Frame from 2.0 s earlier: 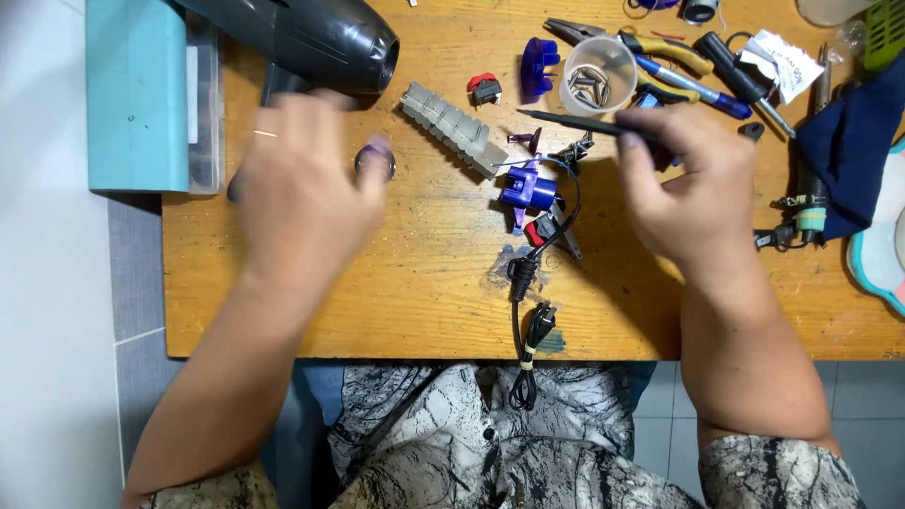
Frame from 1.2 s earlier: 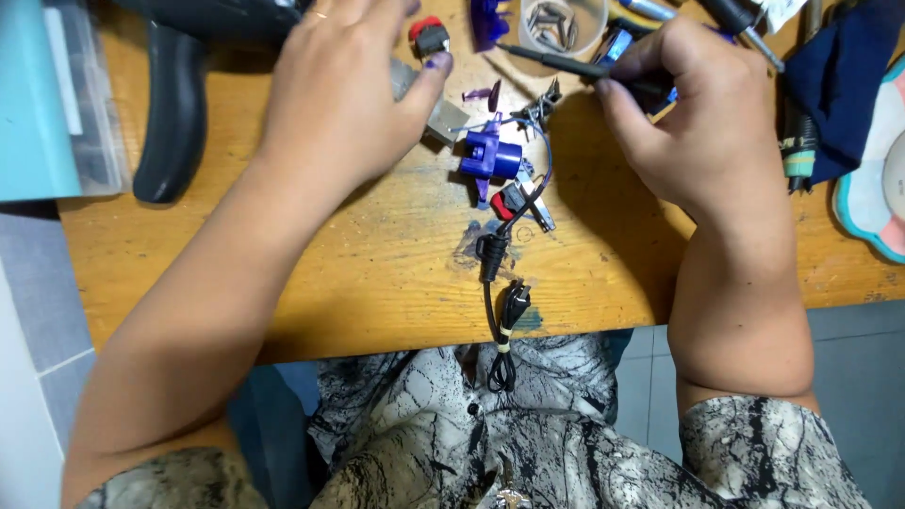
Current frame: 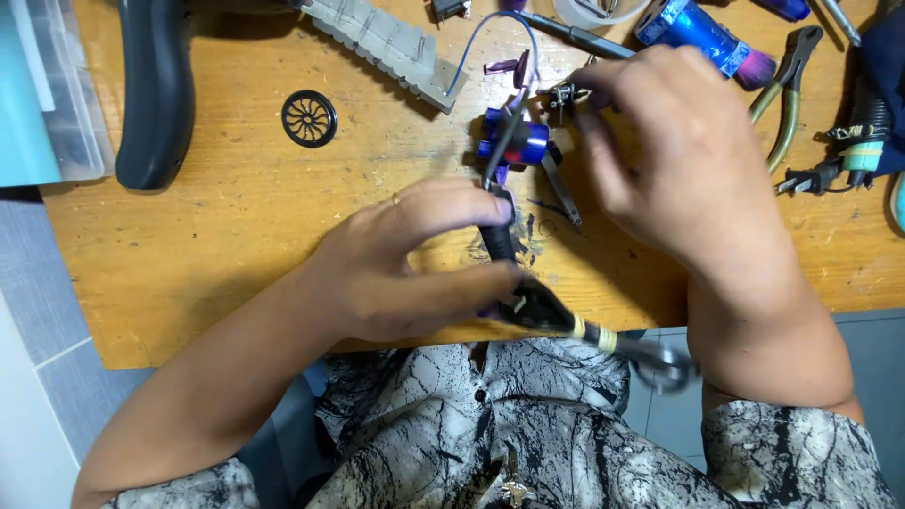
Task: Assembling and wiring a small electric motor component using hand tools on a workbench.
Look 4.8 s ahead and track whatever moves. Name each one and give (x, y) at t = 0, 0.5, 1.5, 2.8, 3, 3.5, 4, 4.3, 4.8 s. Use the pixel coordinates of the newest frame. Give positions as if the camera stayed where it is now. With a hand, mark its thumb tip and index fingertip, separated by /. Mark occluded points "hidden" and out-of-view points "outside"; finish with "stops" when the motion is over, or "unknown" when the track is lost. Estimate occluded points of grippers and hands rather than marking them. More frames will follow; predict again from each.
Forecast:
black power cord with switch: (499, 252) (478, 260) (454, 199) (451, 217) stops
blue winged motor housing: (509, 140) (512, 142) (557, 140) (496, 162) (501, 177) (504, 182) (502, 179) (498, 180) (495, 171)
blue cylindrical motor: (520, 141) (521, 146) (557, 147) (493, 167) (500, 185) (504, 190) (502, 190) (498, 191) (495, 183)
left hand: (498, 289)/(511, 263) (461, 323)/(484, 278) (463, 218)/(464, 150) (477, 192)/(469, 154) (484, 208)/(464, 157) (489, 213)/(457, 153) (485, 237)/(477, 120) (492, 252)/(483, 128) (488, 244)/(469, 119)
right hand: (590, 113)/(588, 78) (489, 181)/(521, 68) (571, 172)/(580, 99) (502, 204)/(506, 126) (511, 196)/(512, 132) (504, 198)/(510, 136) (525, 190)/(529, 137) (524, 194)/(523, 140) (510, 228)/(517, 107)

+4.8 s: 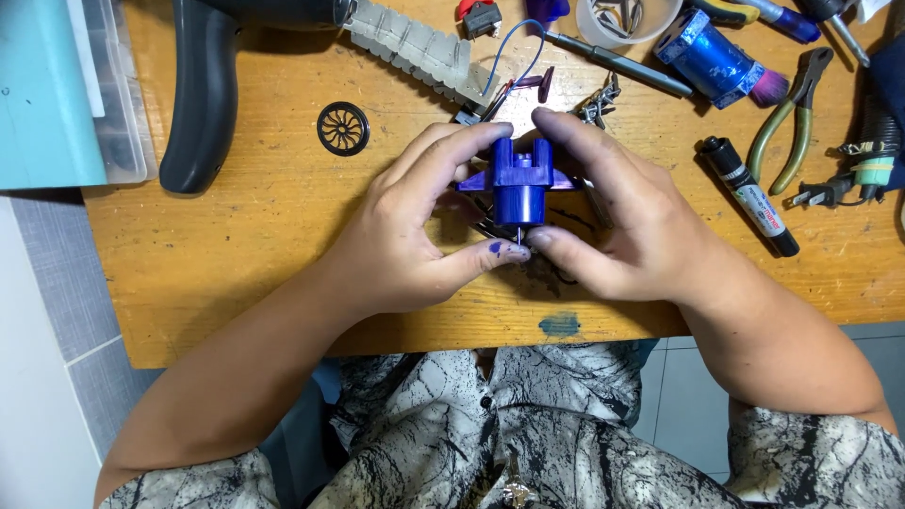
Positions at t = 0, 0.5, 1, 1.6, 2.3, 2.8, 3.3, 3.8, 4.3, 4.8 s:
blue winged motor housing: (520, 180) (518, 181) (518, 179) (533, 219) (538, 244) (507, 214) (499, 195) (499, 200) (497, 197) (519, 190)
blue cylindrical motor: (520, 191) (517, 188) (518, 186) (534, 212) (549, 230) (561, 192) (623, 119) (544, 172) (547, 169) hidden
left hand: (518, 247)/(502, 129) (515, 238)/(503, 131) (513, 241)/(502, 122) (495, 261)/(507, 166) (505, 281)/(547, 185) (495, 249)/(525, 162) (478, 226)/(494, 123) (475, 227)/(480, 166) (474, 220)/(492, 157) (500, 220)/(491, 147)
right hand: (536, 234)/(546, 118) (535, 237)/(542, 133) (534, 236)/(544, 121) (577, 264)/(571, 134) (591, 239)/(550, 182) (600, 209)/(583, 148) (662, 117)/(629, 59) (550, 206)/(570, 185) (547, 194)/(549, 149) (540, 202)/(542, 151)

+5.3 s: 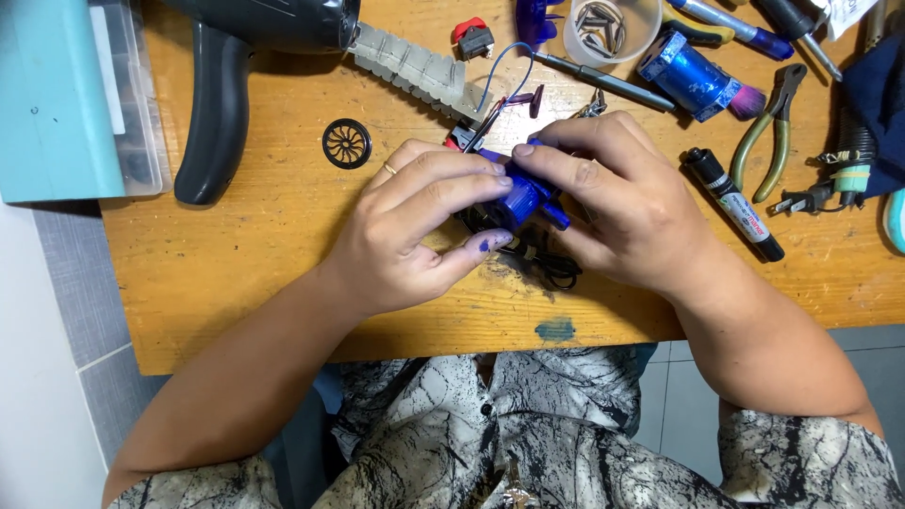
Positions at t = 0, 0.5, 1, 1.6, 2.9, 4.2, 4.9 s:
blue winged motor housing: (520, 195) (555, 175) (524, 183) (513, 182) (507, 166) stops
left hand: (509, 233)/(505, 184) (494, 219)/(484, 159) (483, 201)/(484, 161) (463, 180)/(449, 206) (453, 175)/(463, 149) (467, 182)/(472, 151) (457, 189)/(474, 147)
right hand: (541, 199)/(522, 150) (553, 213)/(571, 138) (538, 189)/(538, 141) (568, 174)/(556, 150) (571, 177)/(559, 153) (557, 176)/(560, 147) (565, 195)/(541, 191)

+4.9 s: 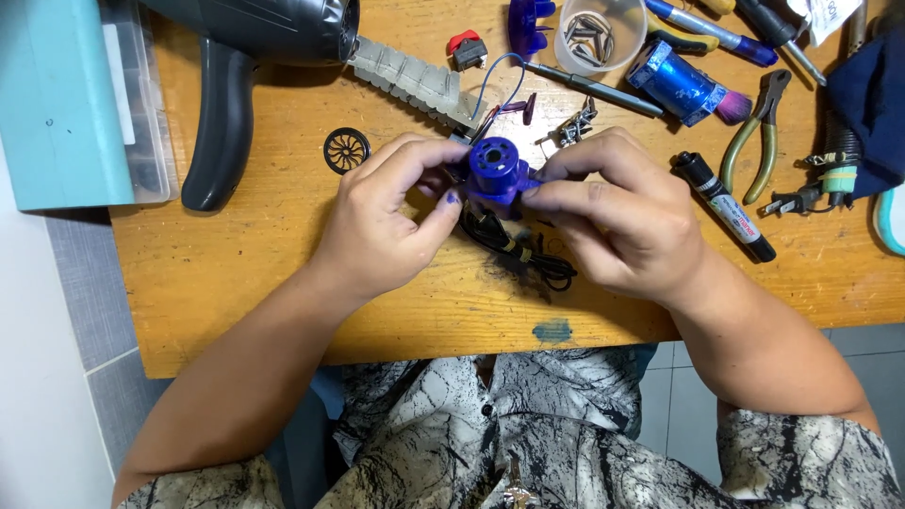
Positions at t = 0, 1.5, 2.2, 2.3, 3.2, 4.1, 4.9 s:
blue winged motor housing: (498, 173) (510, 202) (533, 172) (535, 165) (512, 185) (511, 210) (456, 149)
left hand: (452, 194)/(467, 153) (493, 229)/(495, 168) (481, 231)/(485, 142) (481, 214)/(473, 118) (476, 215)/(486, 183) (481, 216)/(488, 172) (470, 176)/(447, 126)
right hand: (555, 198)/(532, 194) (537, 187)/(534, 168) (562, 193)/(577, 133) (562, 200)/(585, 144) (649, 228)/(644, 75) (605, 364)/(569, 215) (594, 175)/(590, 121)

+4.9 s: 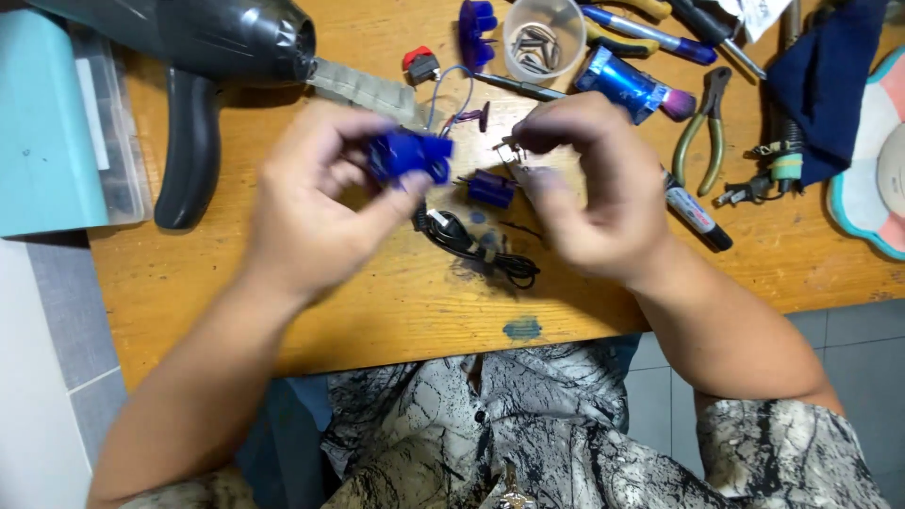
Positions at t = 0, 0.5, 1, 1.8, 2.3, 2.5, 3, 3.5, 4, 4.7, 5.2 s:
blue winged motor housing: (410, 157) hidden hidden (417, 47) stops
blue cylindrical motor: (491, 188) (489, 194) (487, 185) (467, 177) (471, 189) (472, 176) (452, 155) (456, 161) (450, 167) (461, 191) (459, 208)
red and black rocker switch: (420, 65) (420, 65) (421, 76) (423, 94) stops
right hand: (534, 172)/(528, 122) (495, 220)/(483, 165) (491, 209)/(476, 161) (486, 199)/(482, 143) (486, 210)/(484, 165) (486, 199)/(476, 170) (476, 202)/(456, 176) (474, 214)/(463, 185) (478, 218)/(486, 194) (470, 220)/(461, 207) (463, 249)/(467, 248)

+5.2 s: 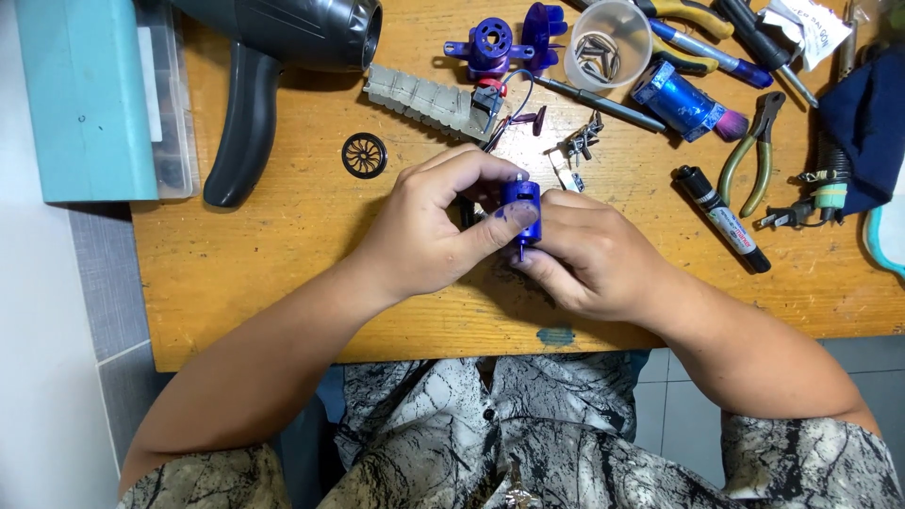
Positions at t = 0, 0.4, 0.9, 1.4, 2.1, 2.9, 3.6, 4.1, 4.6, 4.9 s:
blue cylindrical motor: (522, 212) (528, 220) (551, 239) (550, 225) (557, 207) (521, 182) (520, 181) (536, 172) (532, 183) (533, 193)
left hand: (527, 212)/(522, 181) (515, 192)/(548, 190) (541, 266)/(554, 261) (527, 245)/(542, 265) (537, 287)/(550, 296) (520, 211)/(517, 163) (522, 226)/(503, 165) (510, 234)/(522, 162) (496, 228)/(506, 129) (492, 217)/(490, 97)
right hand: (518, 253)/(519, 252) (528, 241)/(549, 239) (560, 216)/(573, 200) (586, 240)/(545, 188) (535, 233)/(537, 226) (529, 221)/(550, 121) (512, 254)/(508, 184) (528, 248)/(507, 181) (537, 281)/(510, 231) (546, 279)/(515, 222)

